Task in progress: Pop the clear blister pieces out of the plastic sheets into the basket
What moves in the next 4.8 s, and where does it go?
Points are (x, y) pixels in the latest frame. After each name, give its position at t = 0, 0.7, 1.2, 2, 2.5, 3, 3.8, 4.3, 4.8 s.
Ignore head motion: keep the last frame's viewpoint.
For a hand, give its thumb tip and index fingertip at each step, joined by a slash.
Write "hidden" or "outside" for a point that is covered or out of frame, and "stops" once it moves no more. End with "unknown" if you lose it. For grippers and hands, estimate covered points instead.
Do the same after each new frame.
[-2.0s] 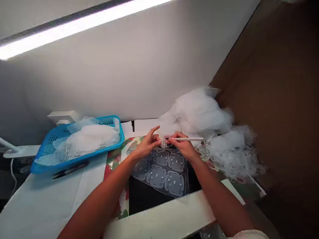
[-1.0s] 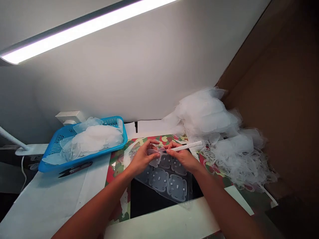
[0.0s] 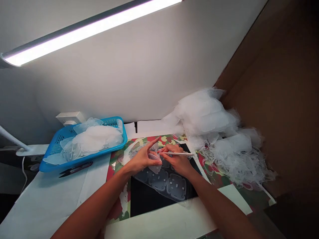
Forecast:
white pen-shaped craft knife: (178, 154) (179, 155) (190, 134) (196, 174) (216, 159) (225, 156) (204, 195) (201, 190) (241, 167)
clear die-cut plastic sheet: (164, 176) (165, 175) (167, 172) (160, 170) (161, 168) (159, 166) stops
left hand: (162, 164)/(158, 139) (163, 166)/(161, 141) (157, 158)/(162, 148) (168, 191)/(176, 177) (168, 191)/(177, 179) (187, 182)/(191, 166) (172, 197)/(176, 181) (172, 207)/(179, 188) (171, 205)/(180, 188)
right hand: (161, 153)/(162, 156) (163, 150)/(166, 155) (175, 133)/(180, 136) (180, 172)/(184, 175) (199, 152)/(198, 155) (205, 149)/(209, 154) (187, 183)/(181, 181) (186, 188)/(190, 193) (211, 157)/(215, 165)

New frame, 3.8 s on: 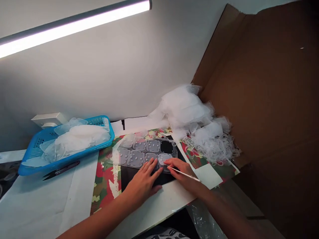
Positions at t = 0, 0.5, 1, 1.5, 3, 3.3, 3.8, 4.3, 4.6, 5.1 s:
white pen-shaped craft knife: (184, 175) (183, 172) (212, 148) (200, 149) (171, 164) (168, 171) (163, 180) (191, 151) (187, 151) (215, 138)
left hand: (159, 183)/(162, 168) (160, 191)/(165, 174) (159, 190)/(166, 174) (174, 175)/(176, 160) (136, 176)/(140, 171) (142, 186)/(147, 171) (141, 187)/(148, 172) (142, 178)/(146, 171) (158, 175)/(162, 161) (161, 179)/(165, 167)
right hand: (170, 168)/(166, 167) (170, 172)/(173, 176) (190, 144)/(194, 150) (182, 147)/(185, 152) (154, 165)/(159, 168) (153, 171)/(157, 174) (153, 174)/(150, 177) (175, 149)/(179, 153) (170, 151)/(173, 154) (194, 137)/(199, 142)

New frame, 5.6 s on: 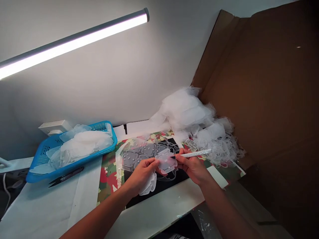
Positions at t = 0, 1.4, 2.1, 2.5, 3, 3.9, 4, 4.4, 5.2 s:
white pen-shaped craft knife: (193, 154) (172, 164) (193, 146) (181, 143) (184, 140) (177, 170) (183, 170) (195, 160) (167, 154)
clear die-cut plastic sheet: (146, 155) (149, 156) (151, 158) (151, 158) (153, 158) (147, 160) (149, 160) (154, 159) (152, 163)
bunch of clear blister pieces: (151, 181) hidden (145, 166) (150, 163) (147, 165) (81, 137) (75, 138) (76, 132) (76, 132)
left hand: (161, 159)/(165, 170) (151, 171)/(157, 161) (157, 149)/(159, 158) (159, 155)/(160, 154) (155, 154)/(156, 158) (95, 124)/(93, 125) (90, 122)/(88, 124) (71, 123)/(70, 126) (152, 179)/(155, 163)
right hand: (178, 156)/(182, 159) (162, 161)/(161, 164) (172, 147)/(176, 151) (166, 147)/(169, 150) (170, 142)/(173, 146) (169, 157)/(171, 161) (175, 155)/(176, 158) (181, 150)/(182, 153) (156, 161)/(160, 161)

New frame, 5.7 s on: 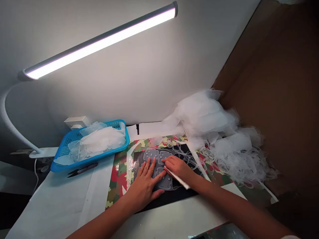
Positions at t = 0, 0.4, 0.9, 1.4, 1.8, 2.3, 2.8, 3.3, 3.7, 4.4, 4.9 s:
white pen-shaped craft knife: (176, 178) (208, 144) (186, 146) (183, 145) (170, 150) (164, 158) (182, 145) (164, 160) (163, 160) (160, 167) (159, 173)
clear die-cut plastic sheet: (162, 169) (166, 168) (169, 173) (169, 172) (165, 172) (164, 173) (165, 169) (166, 173) stops
bunch of clear blister pieces: hidden (182, 143) (164, 157) (164, 167) hidden hidden hidden hidden hidden hidden hidden
left hand: (162, 190)/(166, 171) (165, 189)/(165, 170) (168, 158)/(165, 159) (163, 166)/(167, 170) (149, 170)/(153, 162) (147, 174)/(152, 163) (145, 174)/(152, 164) (146, 175)/(151, 164) (146, 176)/(151, 165) (146, 179)/(150, 167) (146, 179)/(150, 168)
right hand: (166, 167)/(166, 170) (189, 141)/(192, 147) (171, 152)/(176, 154) (171, 151)/(176, 153) (160, 153)/(163, 155) (155, 160)/(158, 163) (173, 141)/(173, 143) (154, 163)/(157, 165) (152, 161)/(153, 164) (151, 163)/(152, 166) (150, 164)/(149, 166)

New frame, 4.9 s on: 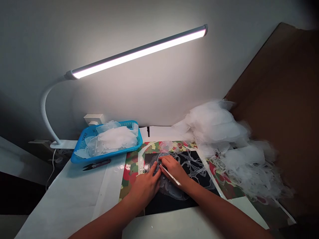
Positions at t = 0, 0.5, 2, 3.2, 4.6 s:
white pen-shaped craft knife: (170, 176) (167, 176) (191, 158) (197, 188) (221, 187)
clear die-cut plastic sheet: (177, 176) (177, 175) (177, 174) (174, 171) (183, 172)
bunch of clear blister pieces: hidden hidden (158, 158) hidden (164, 175)
left hand: (156, 180)/(160, 170) (156, 180)/(161, 169) (166, 151)/(162, 153) (168, 203)/(174, 188) (175, 162)/(173, 181)
right hand: (162, 166)/(161, 167) (162, 161)/(160, 163) (175, 158)/(176, 162) (181, 189)/(184, 191) (194, 179)/(195, 185)

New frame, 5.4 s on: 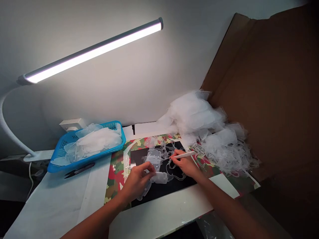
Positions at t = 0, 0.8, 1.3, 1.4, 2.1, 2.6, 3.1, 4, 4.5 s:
white pen-shaped craft knife: (183, 155) (171, 165) (164, 175) (164, 177) (196, 146) (181, 155) (178, 154) (229, 131) (254, 120)
clear die-cut plastic sheet: (163, 163) (160, 164) (163, 164) (163, 165) (169, 166) (167, 165) (167, 161) (212, 146) (232, 140)
bunch of clear blister pieces: (150, 183) (137, 192) hidden hidden hidden (144, 184) (144, 185) (130, 172) (92, 130)
left hand: (155, 172)/(154, 176) (140, 175)/(140, 182) (143, 188)/(148, 175) (143, 187)/(148, 175) (142, 182)/(148, 176) (154, 175)/(157, 169) (153, 174)/(153, 177) (132, 155)/(137, 153) (93, 122)/(88, 132)
right hand: (171, 158)/(175, 162) (156, 169)/(160, 172) (152, 176)/(154, 178) (153, 176)/(155, 178) (179, 143)/(182, 149) (162, 162)/(168, 166) (163, 156)/(166, 160) unknown

